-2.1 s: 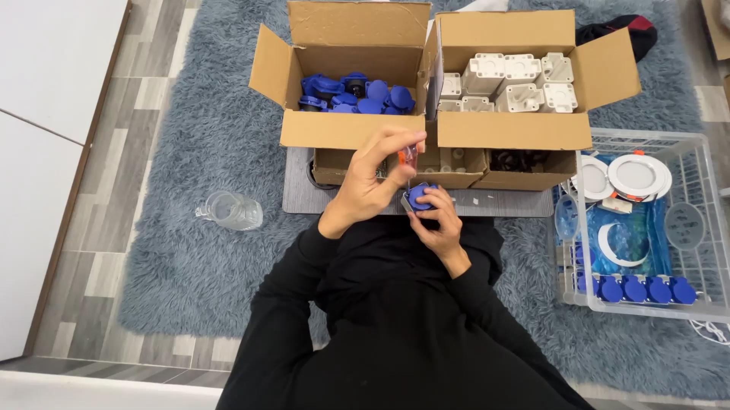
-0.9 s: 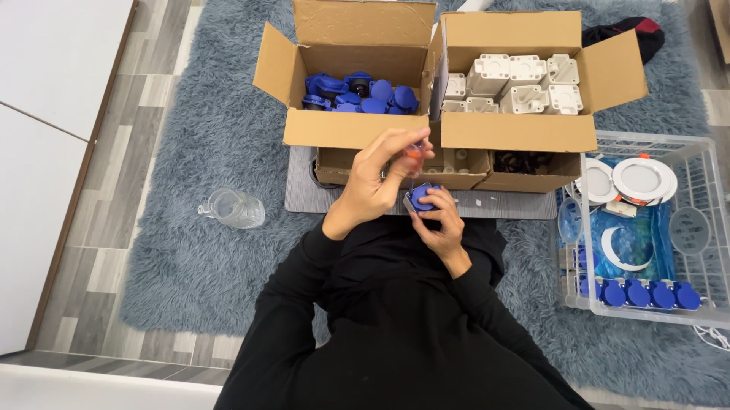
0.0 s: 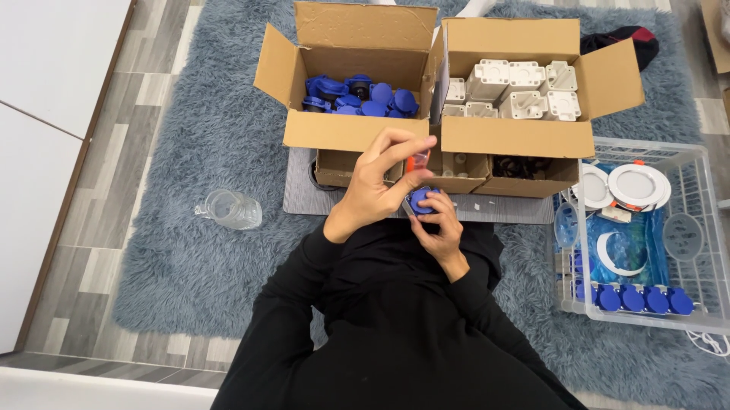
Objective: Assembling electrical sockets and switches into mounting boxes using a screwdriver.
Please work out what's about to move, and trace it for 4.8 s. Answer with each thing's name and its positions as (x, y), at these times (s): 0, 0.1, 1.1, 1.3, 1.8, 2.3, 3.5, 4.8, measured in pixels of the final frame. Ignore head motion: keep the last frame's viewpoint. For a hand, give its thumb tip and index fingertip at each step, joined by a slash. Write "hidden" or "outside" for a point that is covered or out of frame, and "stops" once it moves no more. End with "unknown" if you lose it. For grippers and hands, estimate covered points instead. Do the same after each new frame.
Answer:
orange-handled screwdriver: (416, 162) (418, 162) (415, 156) (417, 159) (417, 164) (414, 160) (415, 161) (433, 287)
left hand: (433, 176)/(434, 139) (428, 170)/(436, 139) (427, 165)/(435, 133) (429, 169)/(438, 136) (420, 164)/(440, 141) (423, 167)/(435, 137) (434, 178)/(429, 125) (428, 279)/(446, 285)
right hand: (410, 214)/(417, 216) (410, 214)/(418, 216) (410, 214)/(418, 216) (410, 214)/(418, 216) (410, 215)/(418, 216) (411, 214)/(419, 216) (410, 214)/(418, 216) (409, 216)/(436, 197)

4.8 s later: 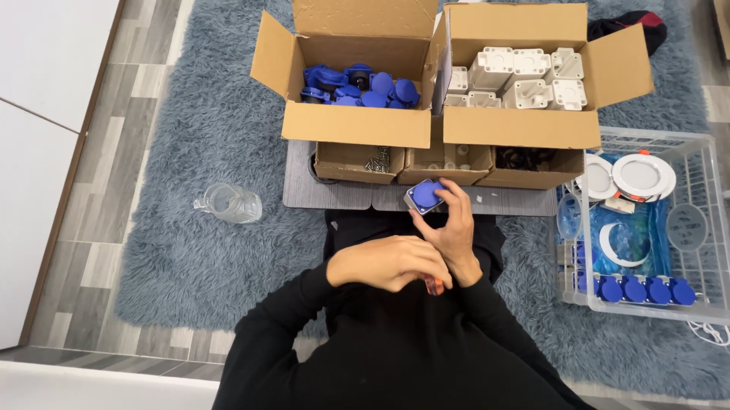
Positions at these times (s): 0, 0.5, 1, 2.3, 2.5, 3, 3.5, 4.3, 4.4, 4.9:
assembled white box with blue socket: (425, 196) (432, 206) (432, 222) (425, 226) stops
left hand: (429, 275)/(447, 282) (414, 254)/(428, 263) (397, 222)/(411, 212) (424, 250)/(421, 207) (426, 254)/(419, 202) (422, 245)/(421, 205) (418, 241)/(419, 208) (415, 236)/(414, 201) (416, 239)/(414, 199) (406, 220)/(420, 209)
right hand: (410, 210)/(437, 191) (422, 218)/(449, 194) (428, 238)/(456, 207) (438, 235)/(435, 205) (430, 240)/(436, 207) (430, 238)/(434, 205) (423, 249)/(433, 209) (426, 246)/(434, 209) (425, 248)/(435, 204) (424, 250)/(434, 213)

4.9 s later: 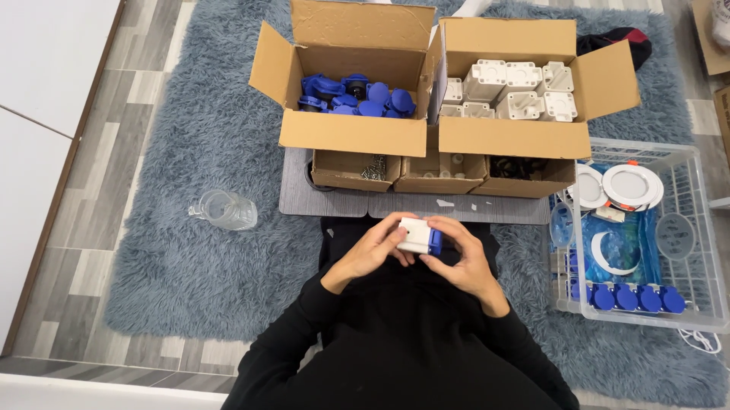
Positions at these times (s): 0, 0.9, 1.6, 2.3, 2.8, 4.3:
assembled white box with blue socket: (419, 237) (421, 239) (421, 236) (422, 236) (420, 238) (612, 269)
left hand: (402, 228)/(416, 217) (414, 243)/(417, 217) (411, 241)/(411, 210) (418, 266)/(419, 216) (413, 243)/(415, 218) (421, 241)/(429, 224)
right hand: (420, 258)/(430, 221) (418, 260)/(426, 216) (420, 253)/(427, 218) (429, 240)/(428, 212) (421, 258)/(425, 220) (598, 267)/(614, 259)

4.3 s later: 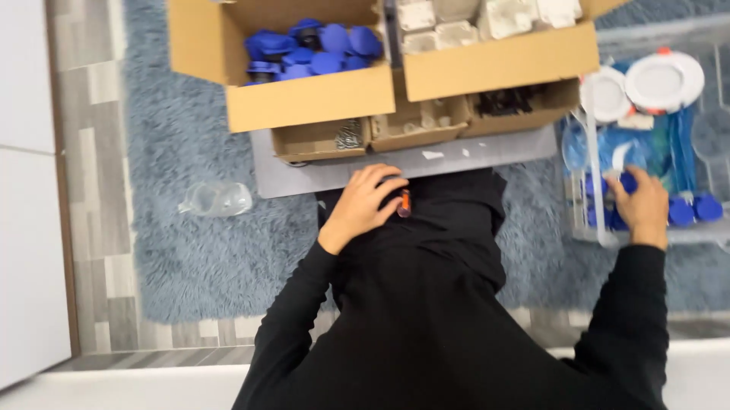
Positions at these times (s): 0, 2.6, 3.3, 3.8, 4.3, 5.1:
assembled white box with blue socket: (624, 184) (581, 214) stops
blue flip-lid socket insert: (326, 64) (319, 144) (379, 185) (386, 175) stops
left hand: (399, 201)/(404, 181) (326, 165)/(317, 115) (385, 205)/(375, 187) (398, 197)/(377, 184) (400, 197)/(387, 178) (392, 186)/(383, 162)
right hand: (609, 178)/(629, 166) outside/(714, 109) (494, 101)/(494, 109) (472, 86)/(472, 80) (472, 92)/(472, 84) (508, 109)/(505, 91)

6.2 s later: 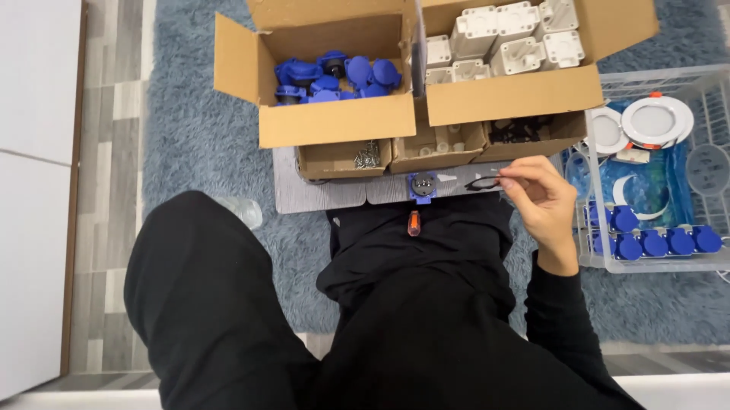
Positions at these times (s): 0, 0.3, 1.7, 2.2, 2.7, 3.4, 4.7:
black rubber gasket: (484, 183) (485, 184) (449, 197) (447, 205) (438, 212) (431, 199) (424, 189)
left hand: (389, 233)/(379, 227) (373, 219)/(359, 217) (428, 210)/(431, 201) (427, 210)/(430, 209) (423, 216)/(427, 215) (415, 203)/(422, 205) (413, 191)/(417, 189)
right hand: (502, 177)/(503, 170) (503, 179)/(504, 170) (465, 197)/(469, 189) (454, 204)/(467, 186) (446, 212)/(449, 210) (443, 203)/(442, 204) (433, 187)/(432, 187)

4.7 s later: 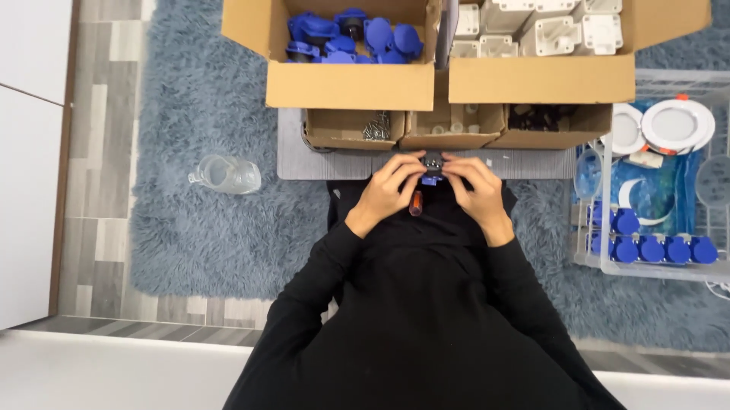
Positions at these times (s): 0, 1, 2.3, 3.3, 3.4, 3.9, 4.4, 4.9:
blue flip-lid socket insert: (432, 170) (433, 173) (429, 170) (429, 170) (430, 170) (416, 172) (408, 170) (421, 184)
black rubber gasket: (433, 169) (433, 174) (429, 172) (429, 172) (430, 172) (418, 171) (410, 169) hidden
white mounting box: (503, 14) (503, 14) hidden (497, 6) (496, 6) (544, 38) (457, 174) (454, 188)
left hand: (422, 169)/(427, 168) (436, 192)/(424, 165) (433, 191)/(420, 153) (429, 191)/(423, 153) (429, 192)/(424, 154) (418, 194)/(412, 149) (422, 194)/(404, 148) (426, 205)/(421, 158)
right hand: (442, 168)/(442, 168) (445, 178)/(443, 178) (440, 182)/(440, 180) (508, 24)/outside (514, 19)/outside (521, 68)/(582, 14) (447, 195)/(467, 149) (442, 204)/(455, 160)

